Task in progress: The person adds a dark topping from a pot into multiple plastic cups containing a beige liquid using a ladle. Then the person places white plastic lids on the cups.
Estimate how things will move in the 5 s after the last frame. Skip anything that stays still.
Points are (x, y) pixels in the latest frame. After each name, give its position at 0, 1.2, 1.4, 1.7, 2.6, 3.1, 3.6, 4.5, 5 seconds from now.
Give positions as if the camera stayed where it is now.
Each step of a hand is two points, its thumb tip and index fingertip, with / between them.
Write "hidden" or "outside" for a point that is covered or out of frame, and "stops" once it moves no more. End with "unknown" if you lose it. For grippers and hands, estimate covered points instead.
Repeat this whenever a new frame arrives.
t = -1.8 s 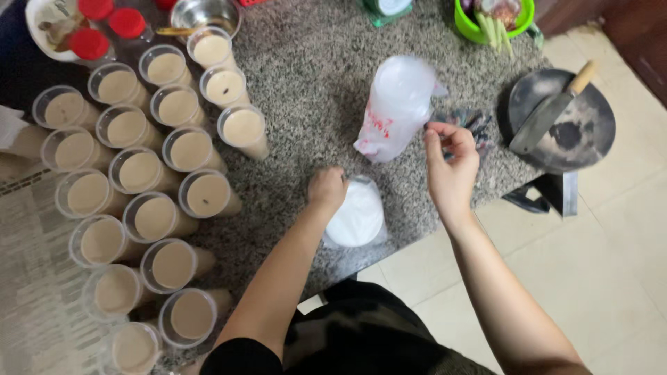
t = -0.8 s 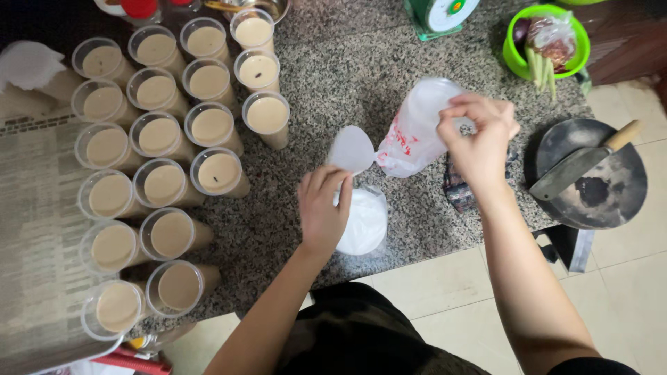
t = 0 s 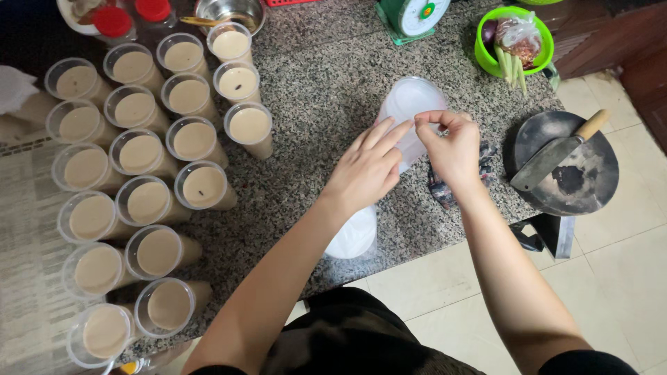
round white paper liner: hidden (177, 299) (185, 297) (188, 302) (192, 299) (196, 299) (199, 295) (192, 296) (199, 291)
clear plastic lid: hidden (256, 257) (220, 276) (190, 294) (178, 299) (192, 289) (181, 297) (182, 298) (188, 294)
left hand: (395, 166)/(392, 161) (136, 330)/(150, 322) (145, 328)/(158, 322) (150, 324)/(164, 321) (162, 312)/(176, 312) (166, 310)/(182, 314) (168, 307)/(188, 312) (181, 304)/(196, 304) (188, 302)/(198, 297)
right hand: (419, 124)/(422, 118) (266, 226)/(260, 230) (225, 275)/(223, 248) (201, 291)/(195, 265) (186, 324)/(173, 286) (194, 309)/(192, 268) (195, 324)/(168, 282) (204, 325)/(167, 290) (207, 322)/(174, 286)

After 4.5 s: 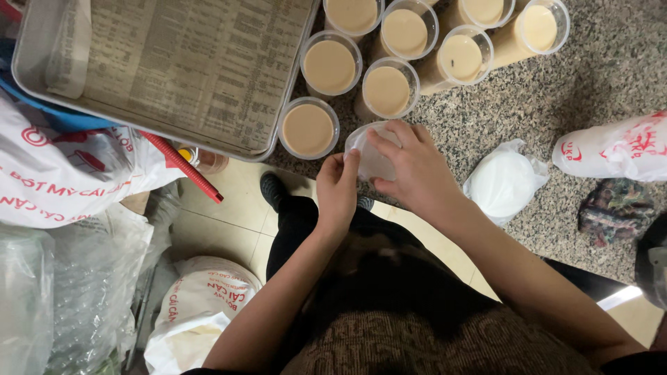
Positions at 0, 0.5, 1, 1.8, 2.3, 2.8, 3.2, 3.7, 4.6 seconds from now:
plastic cup of beige liquid: (372, 158) (372, 158) (372, 158) (387, 155) (407, 134) outside outside outside outside
round white paper liner: (372, 152) (377, 150) (385, 143) (400, 151) (435, 120) outside outside outside outside
clear plastic lid: (375, 150) (382, 149) (387, 143) (401, 151) (434, 118) outside outside outside outside
left hand: (352, 152)/(356, 160) (351, 154)/(353, 153) (385, 179)/(361, 129) (377, 185)/(362, 115) (401, 173)/(368, 78) outside outside outside (485, 132)/(498, 95)
right hand: (378, 187)/(369, 134) (378, 185)/(372, 133) (398, 141)/(389, 123) (369, 183)/(370, 116) (432, 187)/(418, 85) (389, 26)/(386, 8) (363, 19)/(368, 4) (341, 29)/(346, 16) (628, 92)/(626, 87)

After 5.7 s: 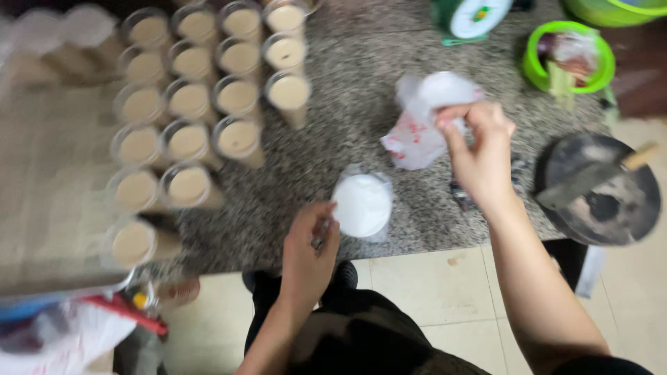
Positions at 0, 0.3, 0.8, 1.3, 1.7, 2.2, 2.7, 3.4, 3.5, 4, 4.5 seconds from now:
clear plastic lid: (322, 232) (283, 242) (327, 223) (408, 214) (404, 209) (381, 212) (200, 272) (160, 269) stops
round white paper liner: hidden hidden hidden hidden hidden (286, 182) (168, 259) (183, 265) (183, 265) (172, 271) (175, 265)
left hand: (338, 223)/(333, 202) (292, 254)/(290, 237) (313, 229)/(310, 212) (346, 162)/(343, 156) (335, 160)/(333, 159) (261, 191)/(259, 188) (125, 270)/(136, 270) (157, 266)/(172, 269) (159, 265)/(173, 271) (159, 269)/(173, 271) (170, 268)/(183, 267)
right hand: (440, 123)/(441, 119) (306, 234)/(298, 217) (328, 216)/(355, 192) (397, 216)/(420, 197) (396, 216)/(414, 194) (367, 224)/(387, 194) (197, 301)/(194, 240) (173, 295)/(154, 249) (172, 298)/(155, 252) (176, 296)/(156, 253) (179, 291)/(152, 256)

